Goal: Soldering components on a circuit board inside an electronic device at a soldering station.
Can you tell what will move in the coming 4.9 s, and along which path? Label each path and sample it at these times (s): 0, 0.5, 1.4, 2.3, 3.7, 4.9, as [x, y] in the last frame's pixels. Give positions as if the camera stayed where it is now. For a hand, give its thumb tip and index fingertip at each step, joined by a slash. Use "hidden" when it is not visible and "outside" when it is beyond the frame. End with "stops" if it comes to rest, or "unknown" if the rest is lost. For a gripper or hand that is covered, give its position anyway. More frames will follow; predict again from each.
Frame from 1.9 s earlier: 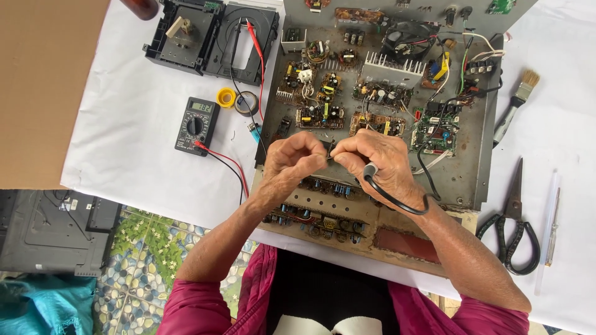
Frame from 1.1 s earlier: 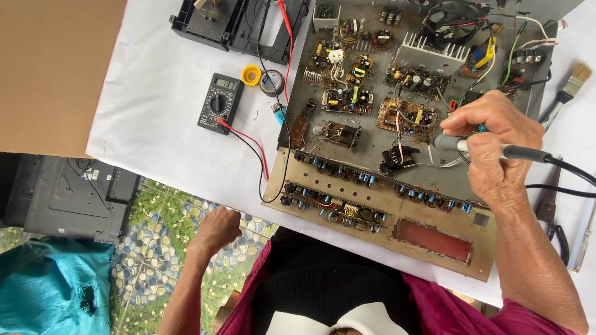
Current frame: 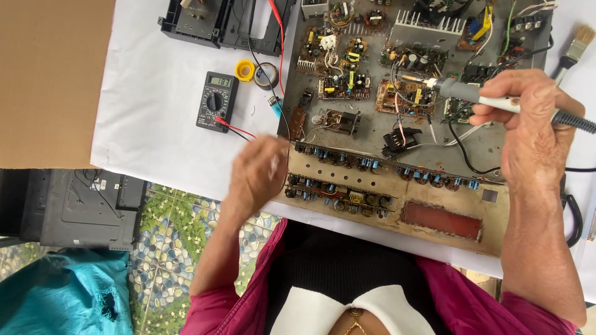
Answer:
white and gray soldering iron: [481, 95] [494, 110] [476, 92] [481, 91] [486, 91] [477, 96]
yellow solder wire spool: [244, 70] [249, 72] [293, 82] [392, 85] [410, 75] [403, 77]
left hand: [277, 154]/[287, 154] [239, 85]/[248, 59] [291, 98]/[289, 61] [388, 101]/[401, 71] [392, 90]/[430, 49] [395, 92]/[419, 56]
right hand: [549, 88]/[490, 95] [507, 112]/[505, 110] [478, 101]/[490, 90] [501, 83]/[484, 79] [427, 70]/[434, 72] [435, 75]/[441, 83]

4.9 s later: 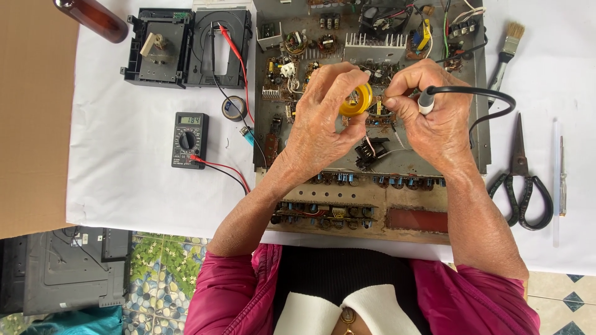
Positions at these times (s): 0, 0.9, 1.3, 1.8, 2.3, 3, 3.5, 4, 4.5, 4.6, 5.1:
white and gray soldering iron: [426, 104] [423, 100] [411, 104] [408, 107] [400, 107] [419, 108] [411, 119] [411, 115] [406, 118] [389, 121] [370, 117]
yellow solder wire spool: [355, 98] [345, 117] [343, 125] [343, 123] [331, 114] [330, 102] [337, 104] [333, 101] [319, 106] [317, 110] [314, 108]
left hand: [353, 110]/[365, 77] [356, 117]/[358, 91] [357, 129]/[360, 111] [355, 125]/[360, 112] [341, 120]/[347, 108] [325, 110]/[322, 98] [333, 115]/[329, 104] [329, 110]/[326, 97] [315, 115]/[312, 101] [313, 119]/[309, 105] [311, 119]/[306, 107]
right hand: [385, 91]/[392, 96] [383, 81]/[392, 85] [372, 88]/[380, 91] [372, 91]/[374, 89] [366, 94]/[371, 97] [446, 96]/[416, 97] [400, 99]/[397, 121] [386, 96]/[398, 109] [377, 112]/[385, 104] [364, 120]/[371, 105] [351, 118]/[356, 104]

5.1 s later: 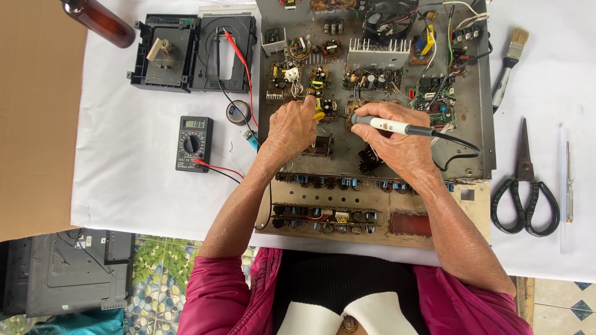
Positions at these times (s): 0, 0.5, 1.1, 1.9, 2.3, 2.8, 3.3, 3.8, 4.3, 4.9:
white and gray soldering iron: [374, 122] [365, 126] [363, 133] [363, 135] [364, 143] stops
right hand: [355, 123]/[360, 108] [349, 126]/[351, 109] [347, 133]/[346, 119] [347, 138]/[346, 123] [342, 144]/[344, 131] [346, 137]/[347, 128] stops

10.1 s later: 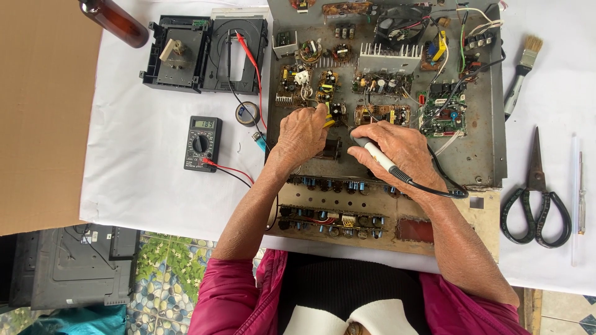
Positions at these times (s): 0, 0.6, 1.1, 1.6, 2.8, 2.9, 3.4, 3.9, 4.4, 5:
white and gray soldering iron: [370, 146] [372, 147] [373, 143] [384, 141] [370, 131] [369, 130] [375, 131] [373, 130] [373, 133] [391, 132]
yellow solder wire spool: [328, 122] [331, 119] [334, 123] [320, 106] [312, 109] [312, 108] [309, 103] [299, 113] [302, 110] [319, 96]
left hand: [323, 131]/[319, 118] [328, 131]/[321, 118] [335, 131]/[331, 121] [324, 113]/[320, 104] [313, 115]/[311, 104] [314, 113]/[312, 102] [310, 110]/[309, 98] [301, 121]/[296, 112] [304, 117]/[299, 106] [321, 105]/[313, 96]
right hand: [352, 144]/[354, 129] [351, 146]/[353, 129] [352, 142]/[353, 127] [360, 136]/[366, 122] [350, 137]/[355, 118] [352, 136]/[356, 119] [359, 133]/[359, 119] [356, 135]/[358, 117] [357, 134]/[359, 119] [373, 125]/[375, 109]

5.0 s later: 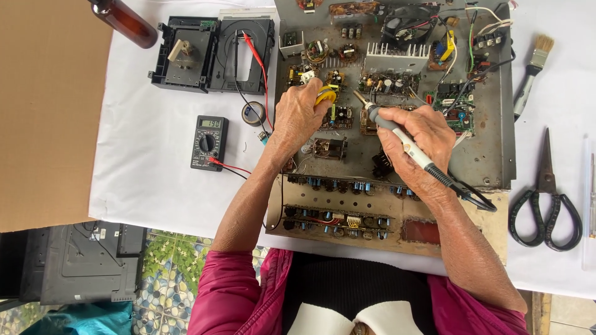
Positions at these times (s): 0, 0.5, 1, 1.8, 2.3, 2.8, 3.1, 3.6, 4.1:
white and gray soldering iron: [398, 132] [385, 139] [386, 140] [380, 143] [375, 142] [375, 144] [374, 143] [376, 144] [380, 145]
yellow solder wire spool: [325, 96] [325, 99] [325, 109] [326, 114] [324, 115] [324, 117] [323, 116] [324, 114] [327, 119]
left hand: [328, 105]/[319, 96] [331, 103]/[323, 97] [327, 115]/[322, 106] [326, 122]/[323, 111] [325, 123]/[322, 114] stops
right hand: [379, 126]/[382, 109] [365, 135]/[370, 119] [364, 133]/[372, 121] [361, 139]/[364, 125] [357, 143]/[359, 125] [355, 146]/[359, 128] [356, 146]/[359, 129] [357, 144]/[360, 130] [359, 143]/[365, 134]

